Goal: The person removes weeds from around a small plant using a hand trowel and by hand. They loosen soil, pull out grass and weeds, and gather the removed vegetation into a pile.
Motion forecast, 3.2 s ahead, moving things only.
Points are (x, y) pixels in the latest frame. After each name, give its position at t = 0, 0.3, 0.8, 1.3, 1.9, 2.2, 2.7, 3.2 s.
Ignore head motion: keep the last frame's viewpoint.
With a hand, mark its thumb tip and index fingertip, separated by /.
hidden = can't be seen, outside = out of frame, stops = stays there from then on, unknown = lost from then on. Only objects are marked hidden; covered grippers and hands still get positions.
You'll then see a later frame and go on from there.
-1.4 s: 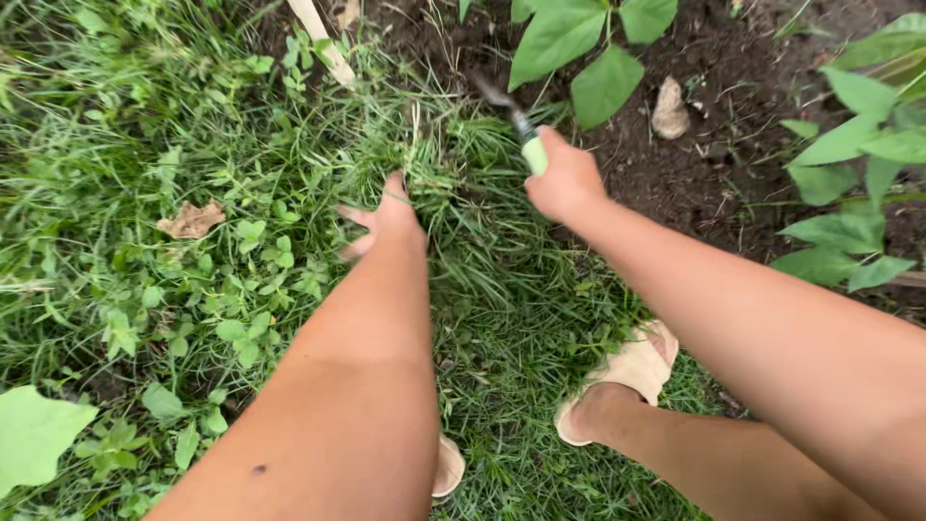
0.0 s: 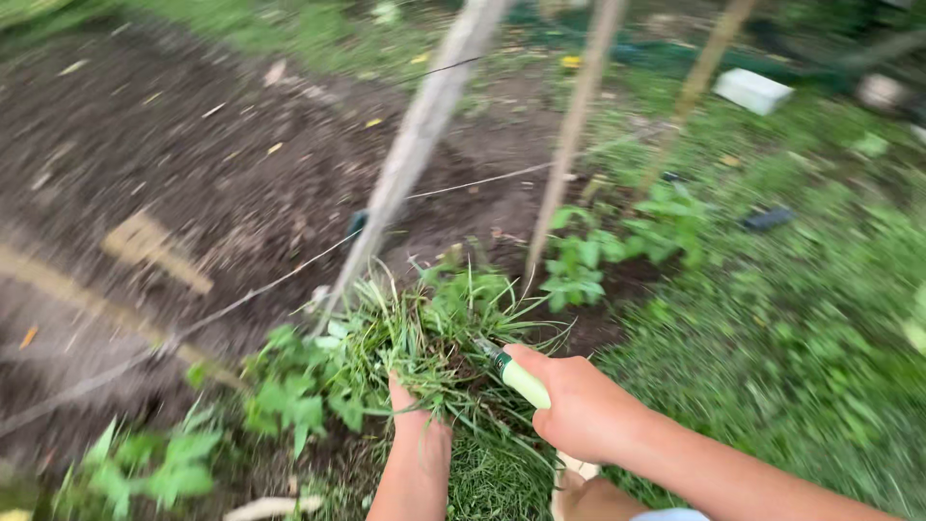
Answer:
hand trowel with pale green handle: (506, 368) (574, 367) (749, 311) outside outside outside outside outside
clump of grass and weeds: (431, 344) (495, 313) (665, 260) (827, 165) outside outside outside (833, 34)
left hand: (397, 349)/(422, 337) (468, 309)/(496, 308) (618, 256)/(652, 259) (777, 160)/(809, 169) (907, 105)/outside outside (911, 44)/outside (772, 46)/(787, 40)
right hand: (541, 414)/(509, 342) (593, 427)/(584, 340) (759, 362)/(766, 293) outside outside outside outside outside

